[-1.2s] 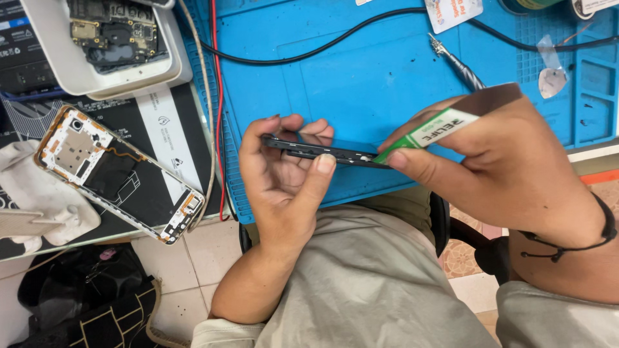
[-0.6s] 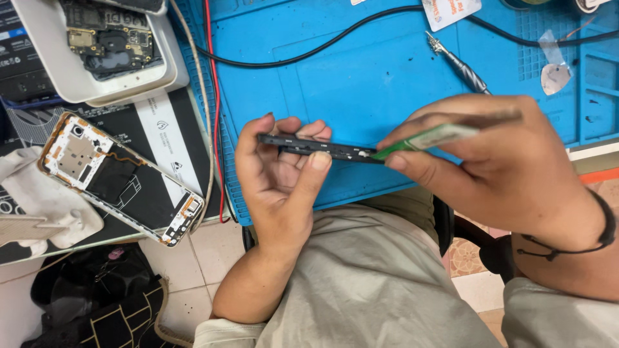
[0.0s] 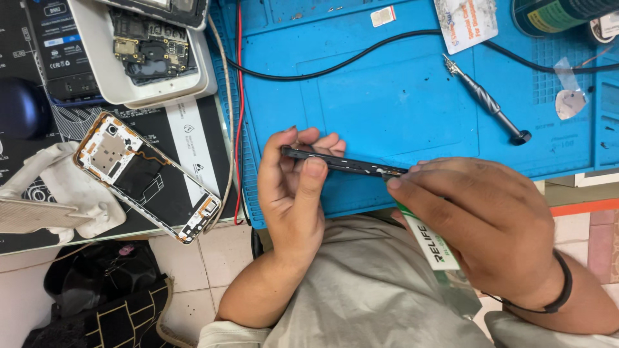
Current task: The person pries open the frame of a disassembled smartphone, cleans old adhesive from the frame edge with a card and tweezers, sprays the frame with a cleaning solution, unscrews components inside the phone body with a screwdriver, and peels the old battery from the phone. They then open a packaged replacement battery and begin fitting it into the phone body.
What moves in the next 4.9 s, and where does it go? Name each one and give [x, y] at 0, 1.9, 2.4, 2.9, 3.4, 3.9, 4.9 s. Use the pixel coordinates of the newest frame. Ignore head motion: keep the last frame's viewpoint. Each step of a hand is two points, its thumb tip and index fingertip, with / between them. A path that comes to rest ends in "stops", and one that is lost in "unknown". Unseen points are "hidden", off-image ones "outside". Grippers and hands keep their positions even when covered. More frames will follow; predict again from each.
black smartphone body: [353, 165] [367, 168] [365, 175] [337, 175] [338, 172] [359, 178] [350, 181]
green and white RELIFE card: [432, 244] hidden hidden hidden hidden hidden outside
left hand: [318, 164]/[296, 132] [322, 164]/[305, 136] [322, 173]/[303, 143] [289, 172]/[271, 141] [289, 173]/[272, 142] [316, 177]/[299, 147] [305, 181]/[290, 153]

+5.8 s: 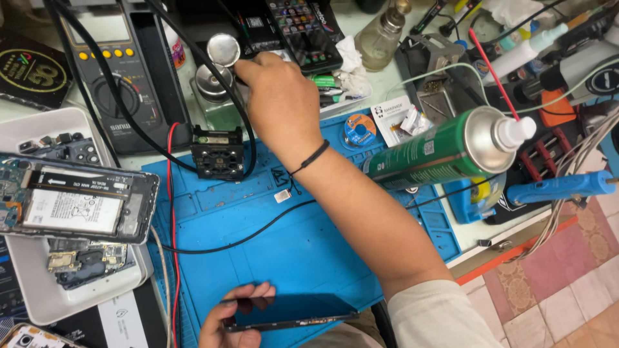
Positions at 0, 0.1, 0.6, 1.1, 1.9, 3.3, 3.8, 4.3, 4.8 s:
black smartphone body: [290, 313] [293, 316] [306, 320] [312, 320] [319, 323] [311, 276] [310, 279] [315, 285] [300, 291]
metal tweezers: hidden hidden hidden hidden hidden [459, 250] [407, 338] [414, 292] [396, 277]
left hand: [253, 325]/[237, 301] [258, 330]/[240, 304] [275, 333]/[255, 309] [286, 335]/[264, 309] [290, 336]/[270, 310] [282, 281]/[259, 256] [295, 285]/[266, 261] [308, 299]/[266, 276] [288, 303]/[249, 276]
right hand: [256, 88]/[241, 72] [257, 100]/[244, 82] [317, 88]/[325, 84] [313, 110]/[310, 103] [297, 126]/[310, 118] [457, 261]/[444, 237] [352, 308]/[362, 297] [358, 305]/[357, 286] [334, 302]/[331, 289]

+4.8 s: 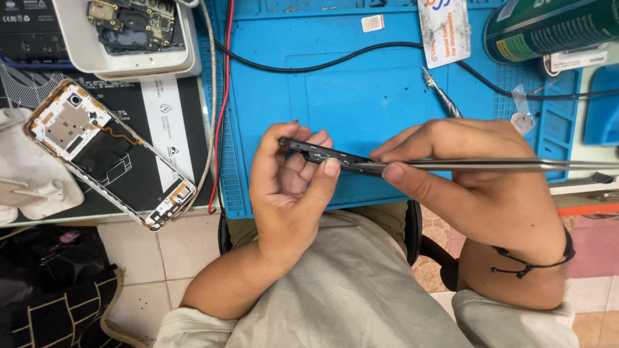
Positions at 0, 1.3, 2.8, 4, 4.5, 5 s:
black smartphone body: [348, 159] [342, 156] hidden [333, 167] [328, 165] [329, 173]
metal tweezers: [484, 165] [497, 195] [490, 186] [485, 172] [488, 196] [434, 276]
right hand: [390, 175]/[391, 160] [401, 187]/[409, 172] [419, 184]/[433, 167] [396, 189]/[403, 178] [391, 196]/[398, 179] [372, 240]/[387, 217]

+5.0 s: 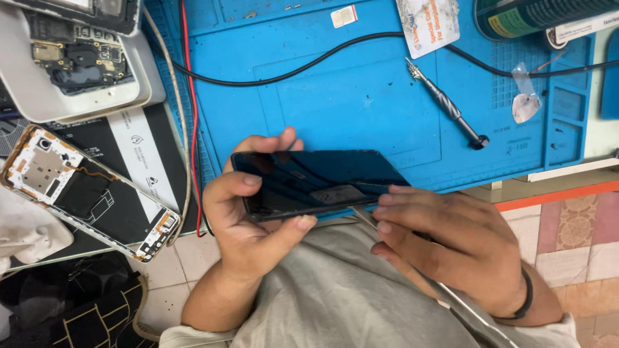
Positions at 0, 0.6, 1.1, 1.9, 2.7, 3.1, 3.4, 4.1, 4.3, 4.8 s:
black smartphone body: [319, 183] [317, 192] [315, 190] [306, 158] [315, 149] [320, 151] [322, 153] [321, 159] stops
metal tweezers: [437, 285] [428, 287] [439, 279] [476, 192] [466, 243] [446, 241] [456, 235] [472, 235] [464, 247] [464, 247]
left hand: [313, 217]/[256, 185] [310, 233]/[255, 197] [309, 231]/[253, 192] [278, 167]/[228, 129] [294, 159]/[241, 120] [306, 163]/[255, 125] [308, 167]/[257, 128] [309, 171]/[258, 133] stops
right hand: [370, 248]/[383, 226] [367, 259]/[382, 239] [374, 258]/[386, 229] [378, 222]/[367, 176] [385, 241]/[386, 182] [371, 236]/[380, 184] [382, 225]/[392, 182] [390, 217]/[394, 188] [381, 219]/[387, 181] [384, 228]/[392, 186]

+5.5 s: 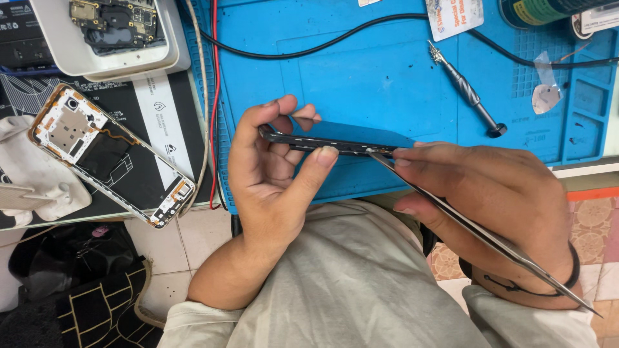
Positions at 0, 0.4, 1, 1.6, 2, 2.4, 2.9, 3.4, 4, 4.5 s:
black smartphone body: [337, 144] [335, 143] [334, 143] [335, 142] [336, 141] [340, 142] [341, 141] [340, 140] [340, 138] [336, 130]
metal tweezers: [482, 232] [476, 233] [492, 218] [492, 203] [487, 209] [480, 254] [466, 231] [471, 220] [474, 179] [452, 239]
left hand: [327, 157]/[280, 113] [325, 156]/[279, 112] [323, 157]/[278, 115] [323, 155]/[278, 113] [324, 154]/[278, 111] [328, 155]/[278, 107] [326, 153]/[288, 108] [326, 152]/[293, 113] [323, 146]/[289, 102] [314, 138]/[279, 97]
right hand: [397, 211]/[407, 169] [393, 209]/[405, 170] [397, 197]/[410, 160] [402, 184]/[414, 156] [402, 196]/[414, 157] [391, 234]/[408, 179] [373, 210]/[380, 163] [373, 200]/[376, 158] [375, 179]/[374, 145] [372, 211]/[383, 161]

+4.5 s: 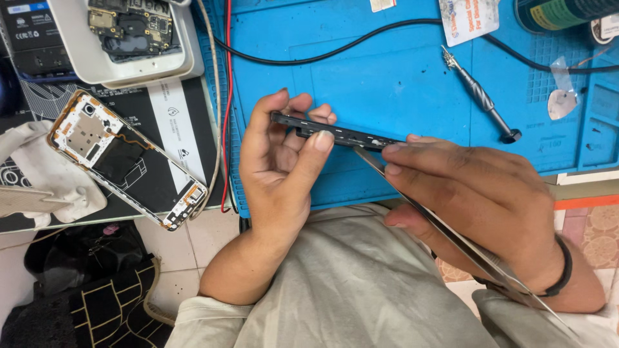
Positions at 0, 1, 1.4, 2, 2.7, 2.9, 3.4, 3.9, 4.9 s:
black smartphone body: [346, 134] [344, 140] [343, 139] [341, 139] [330, 143] [334, 141] [368, 138] [368, 140] [358, 141]
metal tweezers: [464, 246] [486, 183] [488, 177] [460, 215] [449, 111] stops
green spray can: [563, 14] [563, 14] [563, 14] [563, 14] [563, 14] outside [588, 236] [459, 217] [592, 242]
left hand: [324, 142]/[290, 101] [321, 146]/[287, 99] [321, 146]/[286, 103] [303, 135]/[284, 101] [272, 135]/[261, 108] [277, 132]/[265, 106] [317, 130]/[300, 104] [317, 134]/[301, 107] [305, 135]/[290, 103]
right hand: [383, 217]/[395, 168] [391, 179]/[391, 149] [390, 179]/[392, 148] [410, 207]/[424, 168] [504, 103]/[538, 93] outside [500, 227]/[553, 177] [420, 238]/[449, 186] [553, 223]/outside

